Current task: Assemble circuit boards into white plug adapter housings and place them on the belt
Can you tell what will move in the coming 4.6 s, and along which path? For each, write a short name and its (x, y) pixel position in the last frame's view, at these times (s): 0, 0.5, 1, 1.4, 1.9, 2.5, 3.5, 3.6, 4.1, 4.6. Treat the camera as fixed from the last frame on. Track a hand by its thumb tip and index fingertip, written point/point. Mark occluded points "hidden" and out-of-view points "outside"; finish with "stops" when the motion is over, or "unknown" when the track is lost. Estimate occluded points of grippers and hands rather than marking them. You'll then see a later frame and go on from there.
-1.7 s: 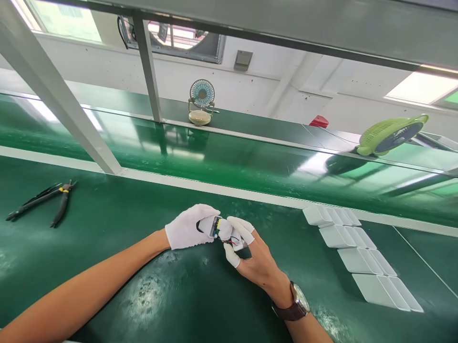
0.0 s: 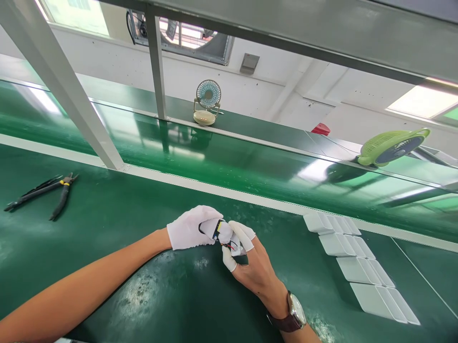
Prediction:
circuit board with wired white plug cap: (223, 232) (223, 233) (223, 234) (224, 233) (224, 233) (222, 232) (211, 225) (211, 223) (205, 217) (204, 215)
left hand: (210, 239)/(221, 217) (211, 239)/(220, 217) (212, 244)/(219, 218) (212, 244)/(219, 218) (211, 243)/(219, 219) (212, 242)/(219, 218) (213, 231)/(215, 200) (213, 228)/(218, 208) (207, 220)/(207, 202) (209, 219)/(208, 202)
right hand: (230, 245)/(231, 221) (231, 244)/(232, 222) (228, 246)/(227, 228) (230, 245)/(228, 231) (230, 244)/(229, 228) (229, 244)/(228, 224) (235, 240)/(234, 222) (228, 238)/(228, 219) (224, 239)/(214, 225) (217, 238)/(209, 224)

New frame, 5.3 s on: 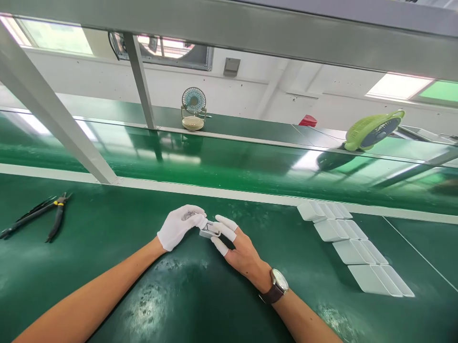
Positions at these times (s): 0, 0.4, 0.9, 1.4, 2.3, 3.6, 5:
white plug adapter housing: (209, 232) (202, 225) (193, 218) (211, 221) (184, 239) hidden hidden
circuit board with wired white plug cap: (203, 224) (203, 224) (202, 223) (205, 220) hidden hidden (425, 192)
left hand: (202, 215)/(203, 214) (202, 215)/(203, 212) (202, 215)/(203, 211) (199, 212)/(199, 203) (216, 245)/(216, 218) unknown
right hand: (218, 236)/(210, 222) (217, 237)/(211, 221) (213, 238)/(203, 227) (218, 233)/(209, 223) (220, 227)/(205, 225) (222, 229)/(221, 219) (220, 234)/(223, 233)

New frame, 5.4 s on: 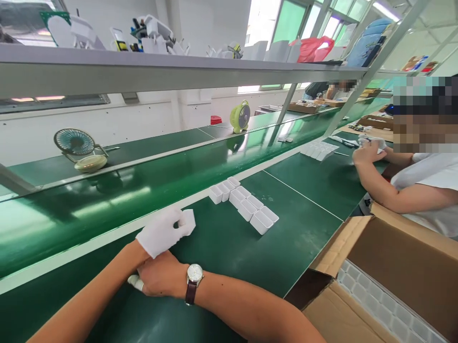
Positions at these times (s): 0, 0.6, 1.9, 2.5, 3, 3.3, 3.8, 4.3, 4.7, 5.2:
white plug adapter housing: (188, 221) (107, 260) (118, 257) (122, 252) (122, 253) (122, 253) (122, 253) (122, 253) (116, 252) (114, 255)
left hand: (187, 224)/(180, 230) (95, 257)/(108, 237) (125, 265)/(117, 242) (116, 258)/(109, 258) (87, 306)/(106, 299) (81, 315)/(105, 304) (91, 307)/(102, 306) (111, 257)/(106, 256) (124, 259)/(121, 239) (120, 266)/(123, 240)
right hand: (132, 279)/(139, 269) (135, 273)/(132, 258) (131, 279)/(114, 278) (129, 289)/(111, 298) (123, 300)/(122, 304) (125, 296)/(110, 305) (120, 304)/(125, 306) (121, 303)/(122, 302) (119, 282)/(121, 284) (148, 213)/(148, 209)

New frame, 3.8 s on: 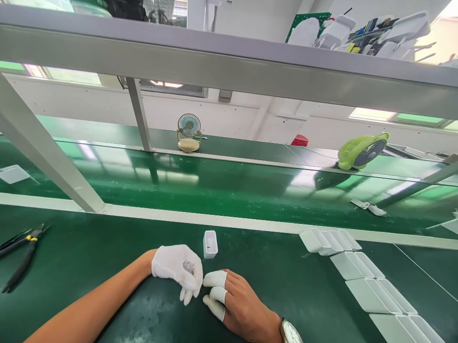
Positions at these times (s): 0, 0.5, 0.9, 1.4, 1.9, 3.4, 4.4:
white plug adapter housing: (210, 244) (210, 244) (206, 239) (203, 241) (205, 244) (204, 250) (204, 250)
left hand: (198, 289)/(197, 290) (204, 243)/(196, 237) (209, 250)/(207, 228) (207, 256)/(207, 229) (211, 259)/(207, 226) (201, 242)/(203, 225) (197, 225)/(202, 219)
right hand: (206, 299)/(210, 304) (206, 297)/(207, 296) (216, 280)/(211, 279) (238, 218)/(233, 212) (234, 243)/(226, 234) (229, 247)/(228, 235) unknown

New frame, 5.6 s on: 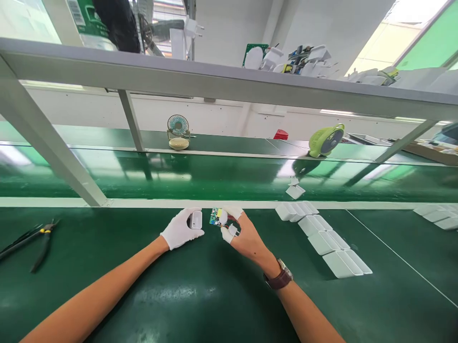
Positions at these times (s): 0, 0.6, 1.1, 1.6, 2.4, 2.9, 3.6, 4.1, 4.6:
circuit board with wired white plug cap: (220, 217) (205, 220) (204, 219) (201, 221) (196, 223) (190, 219) (177, 219) (170, 225) (174, 221)
white plug adapter housing: (196, 220) (198, 231) (197, 233) (198, 234) (196, 236) (195, 237) (197, 231) stops
left hand: (200, 232)/(199, 210) (204, 240)/(200, 217) (204, 242)/(203, 221) (204, 242)/(204, 222) unknown
right hand: (227, 227)/(222, 208) (218, 243)/(217, 219) (217, 243)/(213, 220) (216, 244)/(212, 220) (212, 245)/(210, 221) (216, 239)/(209, 225) (206, 242)/(196, 231) (203, 240)/(193, 232) (204, 241)/(195, 228)

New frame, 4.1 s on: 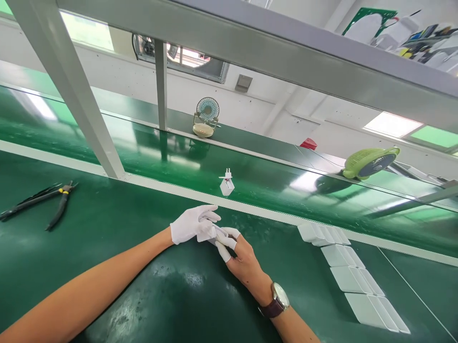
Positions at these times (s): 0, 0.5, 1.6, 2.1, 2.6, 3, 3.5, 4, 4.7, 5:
circuit board with wired white plug cap: (207, 229) (208, 227) (223, 215) (211, 234) (207, 232) (203, 217) hidden hidden hidden hidden
white plug adapter housing: (217, 235) (222, 232) (218, 230) (214, 228) (242, 240) (244, 229) (229, 178) (295, 200) stops
white plug adapter housing: (306, 232) (306, 232) (306, 232) (306, 232) (306, 232) (306, 232) (306, 232) (306, 232) (291, 227) (233, 208)
left hand: (214, 222)/(217, 206) (214, 221)/(218, 210) (224, 251)/(227, 214) (221, 244)/(222, 231) (220, 238)/(218, 229) (217, 221)/(212, 214) (213, 179)/(209, 173) (291, 230)/(293, 226) (303, 240)/(300, 240) (244, 211)/(240, 207)
right hand: (220, 242)/(212, 231) (220, 242)/(214, 226) (229, 231)/(217, 231) (228, 240)/(222, 233) (236, 232)/(230, 223) (231, 235)/(226, 230) (231, 237)/(228, 233) (227, 236)/(224, 235) unknown

